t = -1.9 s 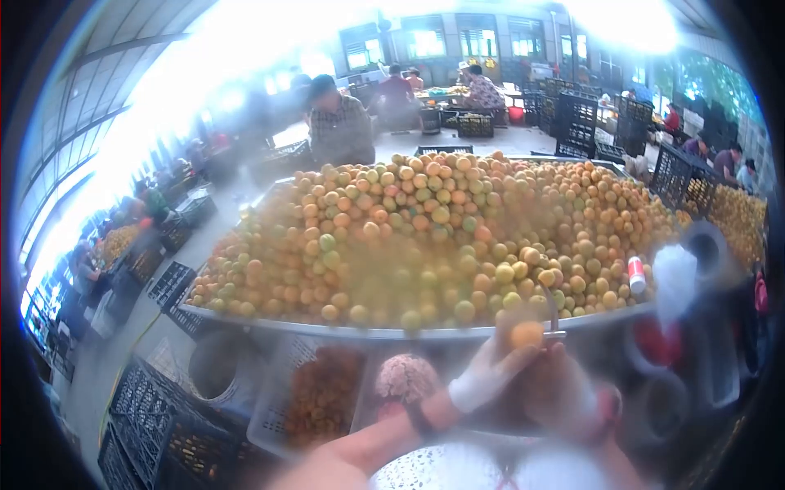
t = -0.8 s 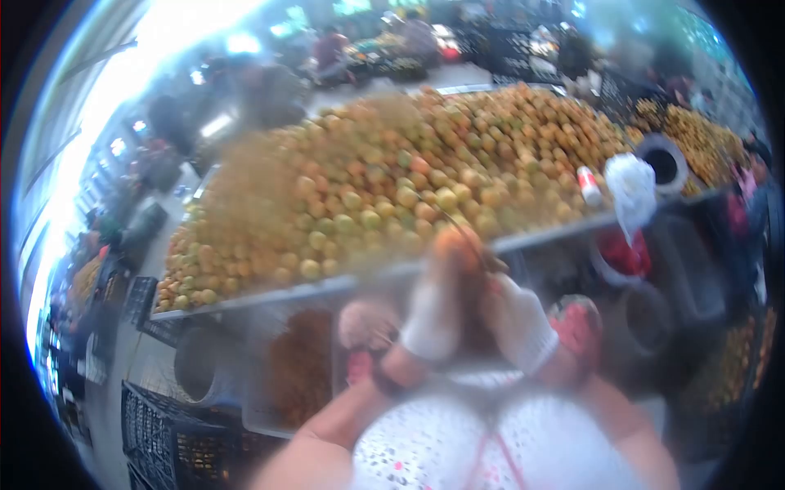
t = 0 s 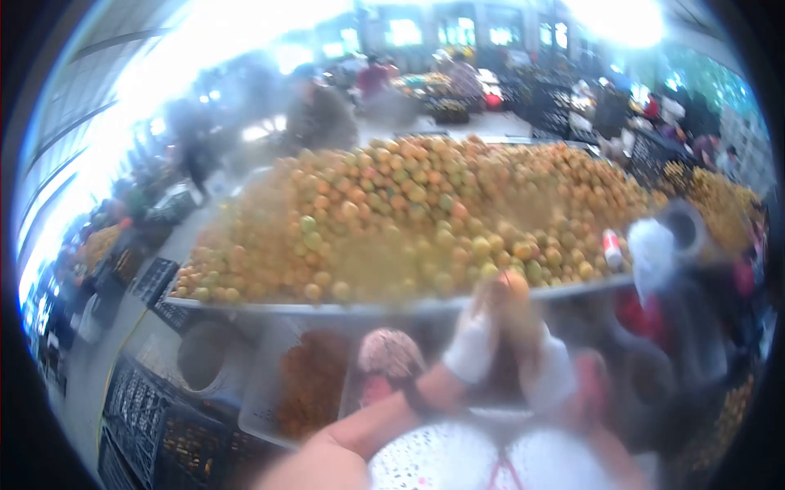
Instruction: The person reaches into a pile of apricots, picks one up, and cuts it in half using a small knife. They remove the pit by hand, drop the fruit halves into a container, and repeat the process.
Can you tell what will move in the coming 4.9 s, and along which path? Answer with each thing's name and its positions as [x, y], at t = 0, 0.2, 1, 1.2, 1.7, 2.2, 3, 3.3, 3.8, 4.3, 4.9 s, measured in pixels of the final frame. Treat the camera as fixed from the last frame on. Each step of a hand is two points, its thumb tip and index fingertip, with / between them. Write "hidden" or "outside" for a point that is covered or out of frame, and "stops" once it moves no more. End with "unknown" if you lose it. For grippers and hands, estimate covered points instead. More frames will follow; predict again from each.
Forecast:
small knife with red handle: hidden hidden [545, 314] hidden hidden hidden hidden hidden [456, 370] [543, 328] [511, 324]
orange apricot: [510, 288] [507, 290] [495, 296] [520, 314] [510, 335] [497, 357] [427, 371] [448, 358] [476, 365] [502, 370] hidden
left hand: [497, 286]/[507, 274] [511, 298]/[514, 294] [481, 283]/[505, 292] [520, 322]/[521, 294] [420, 356]/[460, 353] [444, 341]/[480, 331] [421, 402]/[437, 376] [399, 361]/[427, 355] [455, 368]/[468, 374] [494, 356]/[494, 359] [291, 274]/[288, 270]
right hand: [520, 337]/[526, 336] [513, 334]/[519, 325] [537, 325]/[534, 318] [545, 321]/[550, 295] [462, 338]/[467, 308] [494, 366]/[488, 337] [410, 394]/[406, 353] [432, 344]/[427, 314] [463, 402]/[457, 372] [527, 355]/[521, 351] [513, 344]/[520, 340]

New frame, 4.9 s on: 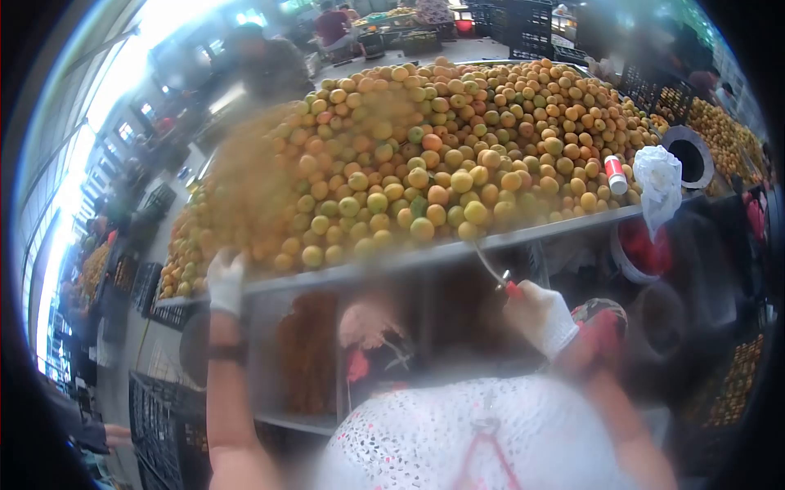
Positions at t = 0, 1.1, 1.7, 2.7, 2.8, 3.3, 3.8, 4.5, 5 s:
small knife with red handle: [503, 281] [521, 245] [577, 278] [559, 298] [556, 295] [543, 288] [530, 275] [535, 276] [548, 277]
orange apricot: hidden [420, 217] [524, 290] [527, 279] [529, 279] [523, 265] [517, 262] [527, 248] [537, 254]
left hand: [246, 256]/[244, 252] [404, 197]/[420, 195] [517, 272]/[533, 259] [526, 289]/[531, 242] [529, 290]/[534, 243] [515, 264]/[538, 250] [504, 253]/[539, 260] [519, 243]/[535, 242] [531, 251]/[538, 263]
right hand: [507, 306]/[515, 300] [526, 265]/[519, 260] [561, 322]/[564, 297] [562, 330]/[560, 319] [557, 329]/[557, 319] [543, 322]/[540, 316] [530, 313]/[529, 293] [534, 300]/[538, 291] [541, 307]/[545, 303]

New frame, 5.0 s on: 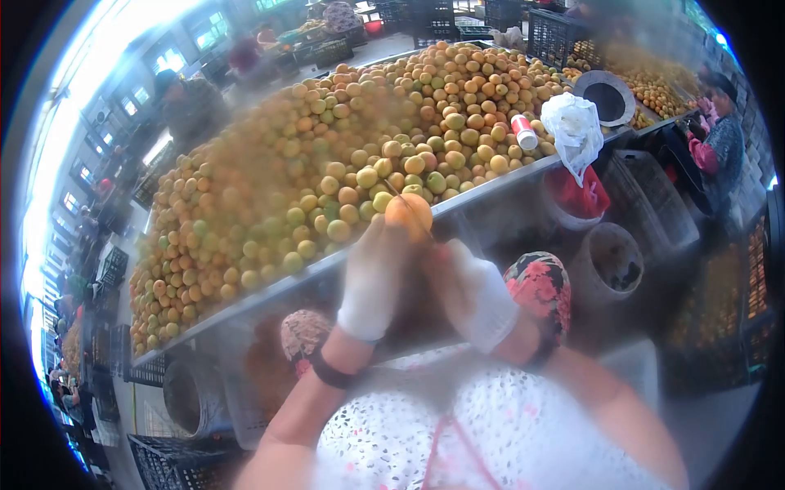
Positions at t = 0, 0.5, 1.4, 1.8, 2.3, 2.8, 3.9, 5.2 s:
small knife with red handle: [429, 236] [424, 248] [423, 250] [475, 193] [475, 195] [454, 214] [257, 261] [356, 258]
orange apricot: [408, 217] [384, 218] [413, 270] [380, 248] [399, 269] [390, 268] [290, 322] [353, 305]
left hand: [396, 216]/[416, 226] [354, 213]/[397, 214] [386, 235]/[431, 243] [359, 236]/[408, 237] [418, 277]/[422, 239] [383, 233]/[393, 233] [269, 309]/[277, 293] [372, 313]/[347, 265]
right hand: [429, 266]/[436, 262] [421, 266]/[431, 250] [414, 274]/[430, 252] [452, 226]/[441, 230] [454, 223]/[441, 233] [438, 248]/[431, 252] [272, 287]/[269, 273] [356, 286]/[353, 290]

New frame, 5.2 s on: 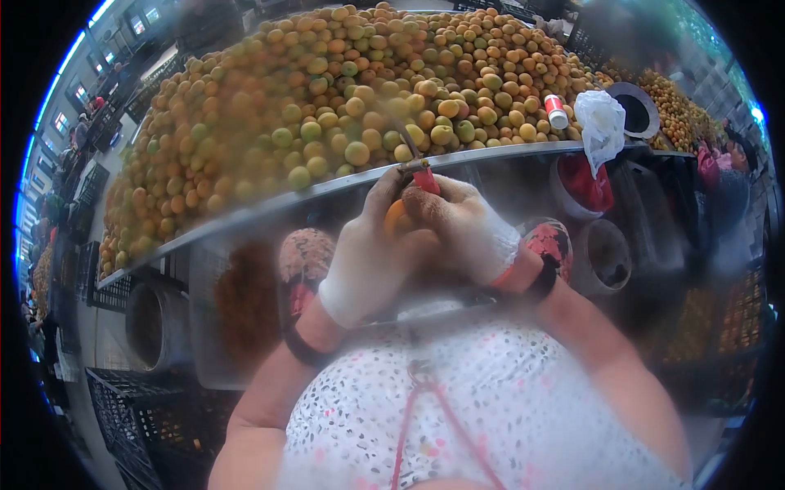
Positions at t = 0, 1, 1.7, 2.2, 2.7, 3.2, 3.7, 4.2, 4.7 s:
small knife with red handle: [417, 165] [589, 217] [578, 176] [580, 169] [550, 170] [447, 281] [358, 359] [567, 195] hidden
orange apricot: [399, 218] [435, 202] [461, 207] [471, 222] [488, 240] [477, 245] [470, 248] [392, 226] [317, 206]
left hand: [422, 231]/[401, 172] [452, 219]/[444, 183] [478, 215]/[481, 176] [485, 211]/[492, 195] [510, 255]/[507, 248] [487, 271]/[494, 269] [464, 266]/[472, 263] [424, 223]/[436, 220] [309, 198]/[322, 197]
right hand: [412, 196]/[400, 203] [522, 177]/[496, 193] [544, 150]/[533, 185] [569, 142]/[554, 162] [563, 142]/[553, 159] [417, 284]/[399, 265] [371, 333]/[359, 319] [413, 223]/[408, 195] unknown

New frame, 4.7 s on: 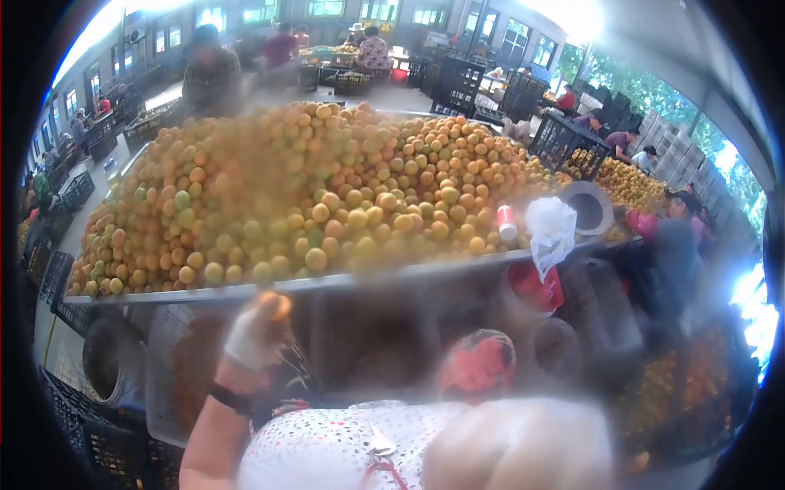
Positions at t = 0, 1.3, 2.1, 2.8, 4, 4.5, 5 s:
small knife with red handle: hidden [401, 257] [416, 279] [434, 308] [398, 305] [407, 295] [405, 300]
yellow apricot: hidden [341, 233] [388, 297] [387, 300] [383, 270] [396, 272] [392, 273]
left hand: [269, 299]/[280, 299] [348, 239]/[351, 224] [388, 327]/[401, 288] [386, 317]/[401, 277] [376, 269]/[410, 264] [398, 274]/[399, 265] [382, 272]/[402, 277]
right hand: outside [403, 274]/[397, 277] [389, 323]/[400, 313] [438, 319]/[428, 359] [402, 322]/[398, 315] [407, 318]/[406, 306] [402, 316]/[403, 311]

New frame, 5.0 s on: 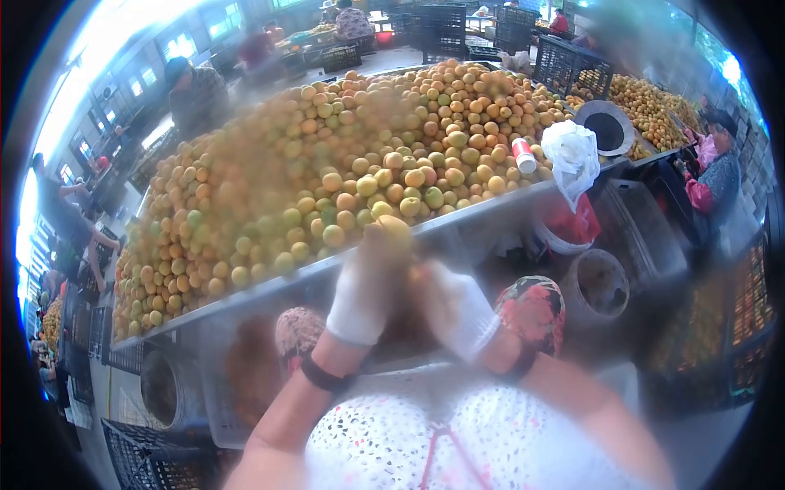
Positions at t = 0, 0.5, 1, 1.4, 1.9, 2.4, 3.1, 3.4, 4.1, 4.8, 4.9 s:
small knife with red handle: [412, 261] [372, 269] [324, 277] [281, 285] hidden hidden [302, 324] [330, 287] [397, 233] [426, 225] [429, 224]
yellow apricot: [391, 235] [426, 274] hidden hidden hidden [326, 291] [302, 355] [337, 313] [315, 285] hidden hidden
left hand: [376, 238]/[407, 237] [430, 301]/[416, 236] [369, 279]/[372, 229] [261, 303]/[303, 286] [245, 312]/[280, 288] [332, 342]/[321, 308] [262, 326]/[314, 336] [306, 279]/[351, 290] [311, 273]/[323, 281] [280, 216]/[276, 210] [334, 209]/[333, 190]
right hand: [410, 280]/[414, 273] [426, 258]/[435, 247] [390, 260]/[396, 230] [299, 310]/[295, 271] [343, 262]/[329, 249] [333, 288]/[328, 255] [311, 356]/[294, 323] [342, 322]/[333, 285] [400, 257]/[401, 254] [428, 247]/[432, 247] [431, 245]/[434, 245]

